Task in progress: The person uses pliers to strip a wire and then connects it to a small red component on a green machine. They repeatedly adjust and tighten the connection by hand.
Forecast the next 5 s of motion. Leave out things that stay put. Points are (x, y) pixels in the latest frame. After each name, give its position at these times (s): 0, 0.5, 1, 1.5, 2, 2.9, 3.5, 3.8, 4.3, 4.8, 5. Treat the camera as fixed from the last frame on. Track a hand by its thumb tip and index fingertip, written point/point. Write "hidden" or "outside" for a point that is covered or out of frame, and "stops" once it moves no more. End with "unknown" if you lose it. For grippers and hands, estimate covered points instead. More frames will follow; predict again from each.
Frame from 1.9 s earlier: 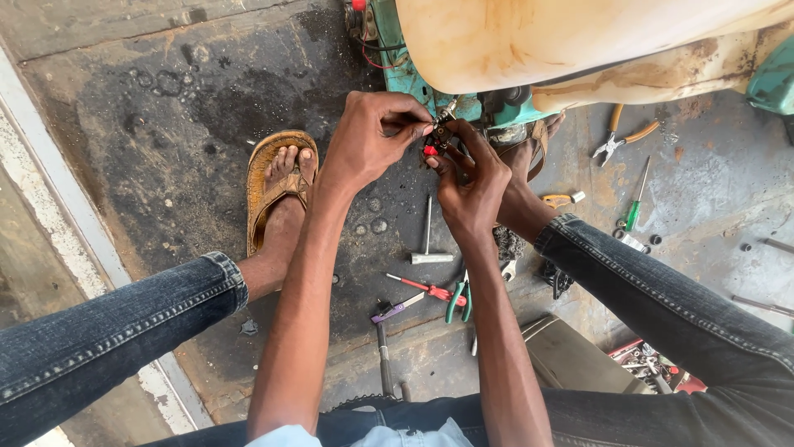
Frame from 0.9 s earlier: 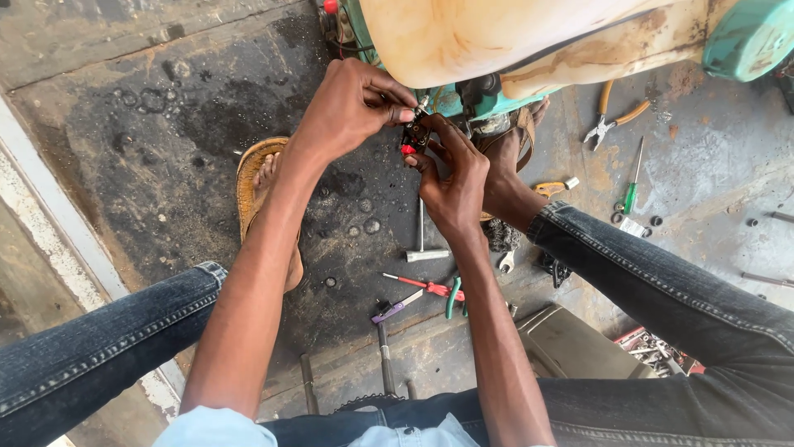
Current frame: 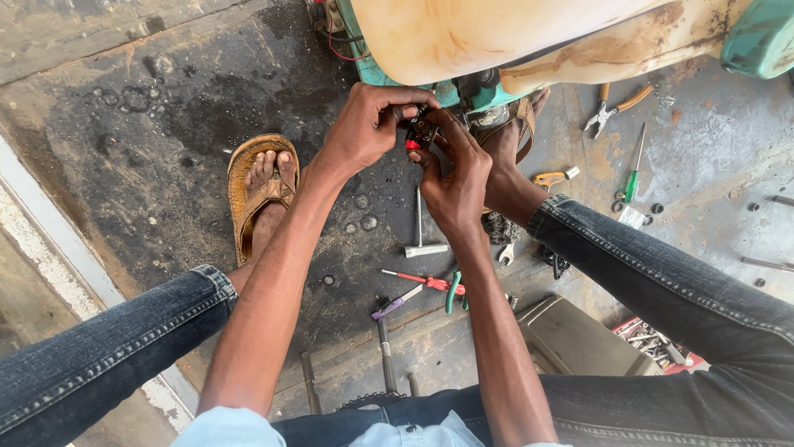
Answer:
left hand: (395, 111)/(434, 103) (394, 113)/(443, 100) (404, 118)/(443, 109) (397, 124)/(437, 115) (398, 127)/(429, 120) (407, 134)/(432, 123) (412, 142)/(436, 114) (409, 129)/(415, 107) (410, 125)/(412, 119) (405, 117)/(407, 114) (413, 116)/(414, 115)
right hand: (417, 147)/(432, 107) (431, 149)/(437, 104) (442, 156)/(439, 107) (437, 161)/(436, 114) (430, 164)/(425, 119) (432, 169)/(427, 120) (431, 161)/(432, 117) (436, 161)/(434, 113) stops

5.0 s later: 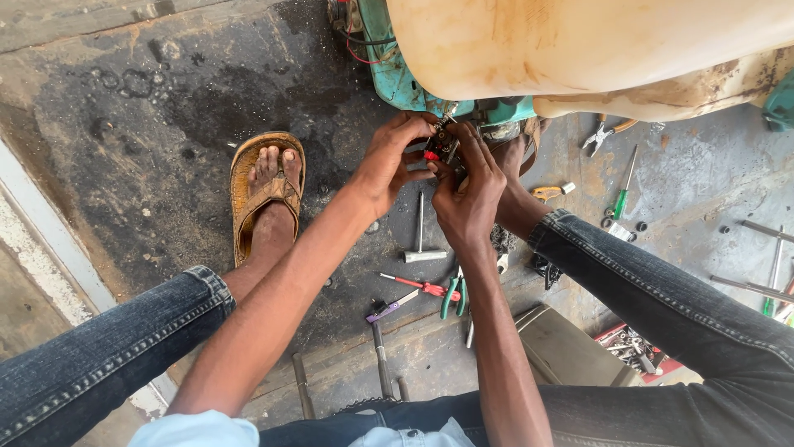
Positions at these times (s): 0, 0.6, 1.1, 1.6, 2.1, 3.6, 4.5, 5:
small dark carburetor with red knob: (439, 145) (440, 146) (429, 149) (430, 150) (434, 141) (422, 151) (417, 158) (418, 158)
left hand: (434, 129)/(434, 127) (429, 129)/(432, 141) (417, 135)/(434, 131) (417, 136)/(434, 125) (425, 143)/(433, 120) (411, 145)/(426, 121) stops
right hand: (455, 169)/(459, 120) (454, 172)/(458, 121) (436, 169)/(446, 127) (437, 144)/(450, 113) (441, 138)/(450, 104) (423, 138)/(441, 107) (416, 142)/(434, 116) (420, 146)/(431, 122)

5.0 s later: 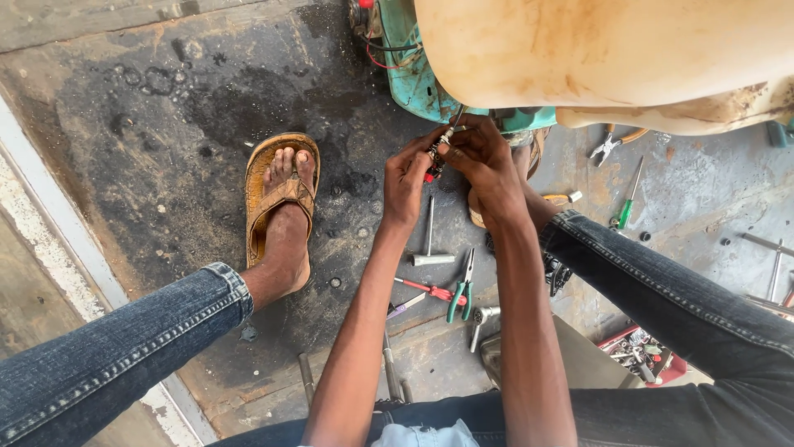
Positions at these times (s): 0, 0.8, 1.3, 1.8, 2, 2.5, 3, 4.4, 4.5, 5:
small dark carburetor with red knob: (435, 163) (432, 166) (432, 163) (435, 165) (433, 164) (440, 158) (443, 159) (451, 151) stops
left hand: (425, 151)/(444, 131) (425, 162)/(430, 142) (433, 163)/(434, 143) (437, 161)/(439, 140) (435, 162)/(438, 138) (438, 148)/(441, 137) (436, 149)/(440, 141) (451, 140)/(455, 133) (449, 136)/(455, 131) (457, 134)/(449, 123)
right hand: (440, 151)/(451, 128) (434, 151)/(436, 142) (440, 148)/(440, 136) (444, 149)/(444, 135) (442, 147)/(444, 135) (450, 141)/(453, 130) (451, 141)/(451, 132) (467, 137)/(468, 117) stops

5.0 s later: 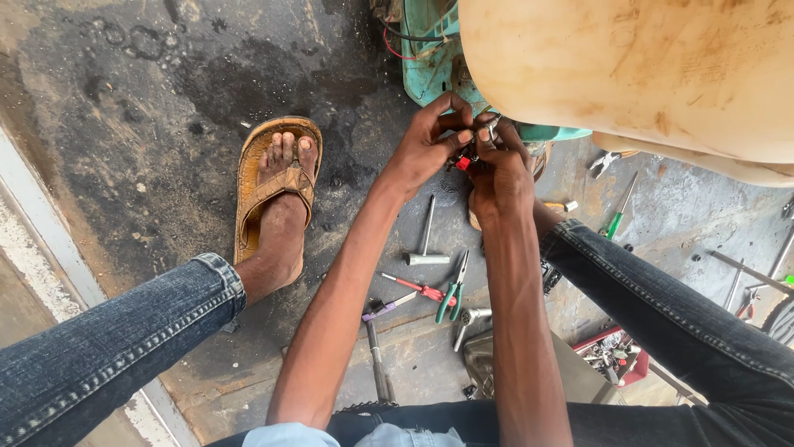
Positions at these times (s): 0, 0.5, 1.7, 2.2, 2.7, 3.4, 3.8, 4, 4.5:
left hand: (474, 138)/(468, 126) (477, 135)/(478, 101) (485, 130)/(483, 100) (483, 130)/(477, 106) (475, 146)/(481, 118) (478, 157)/(492, 134) (471, 153)/(484, 128) (463, 155)/(482, 132) (466, 148)/(484, 130)
right hand: (482, 139)/(485, 119) (486, 139)/(515, 123) (488, 147)/(500, 129) (480, 156)/(493, 136) (463, 180)/(493, 148) (462, 182)/(494, 147) (479, 180)/(487, 144) (476, 178)/(489, 142) (473, 181)/(483, 145)

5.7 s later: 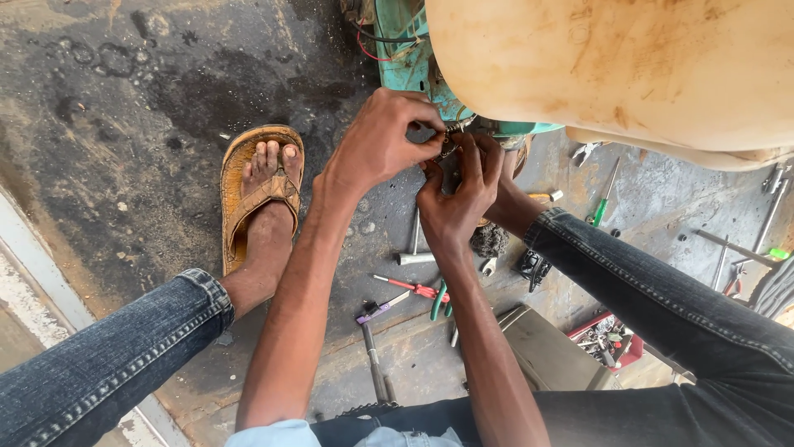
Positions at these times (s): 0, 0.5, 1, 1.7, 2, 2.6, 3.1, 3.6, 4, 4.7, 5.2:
left hand: (435, 143)/(438, 133) (430, 136)/(435, 123) (434, 137)/(434, 129) (430, 138)/(437, 120) (428, 131)/(439, 116) (430, 128)/(434, 116) (427, 132)/(432, 118) (428, 135)/(435, 116) (442, 128)/(453, 118) (442, 136)/(455, 114) (441, 135)/(448, 118)
right hand: (442, 171)/(466, 134) (439, 166)/(460, 127) (438, 167)/(459, 126) (442, 167)/(462, 125) (441, 165)/(462, 123) (435, 161)/(458, 125) (437, 162)/(457, 123) (427, 157)/(453, 126) (449, 165)/(463, 127) (437, 162)/(464, 130) (432, 161)/(462, 129)

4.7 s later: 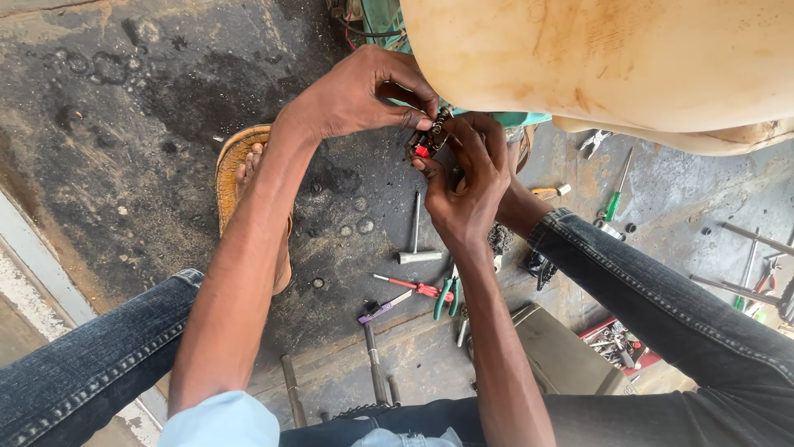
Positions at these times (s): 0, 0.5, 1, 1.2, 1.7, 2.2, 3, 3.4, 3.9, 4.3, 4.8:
left hand: (426, 129)/(439, 106) (425, 128)/(432, 110) (423, 129)/(432, 112) (425, 128)/(435, 107) (425, 128)/(430, 112) (424, 137)/(429, 110) (426, 124)/(427, 114) (430, 121)/(430, 115) (428, 140)/(429, 119) (428, 128)/(430, 116) (411, 125)/(420, 113)
right hand: (424, 156)/(450, 122) (418, 156)/(447, 122) (414, 156)/(445, 121) (418, 156)/(447, 122) (422, 154)/(446, 118) (435, 152)/(448, 118) (423, 153)/(448, 124) (430, 161)/(448, 131) (420, 161)/(441, 133) stops

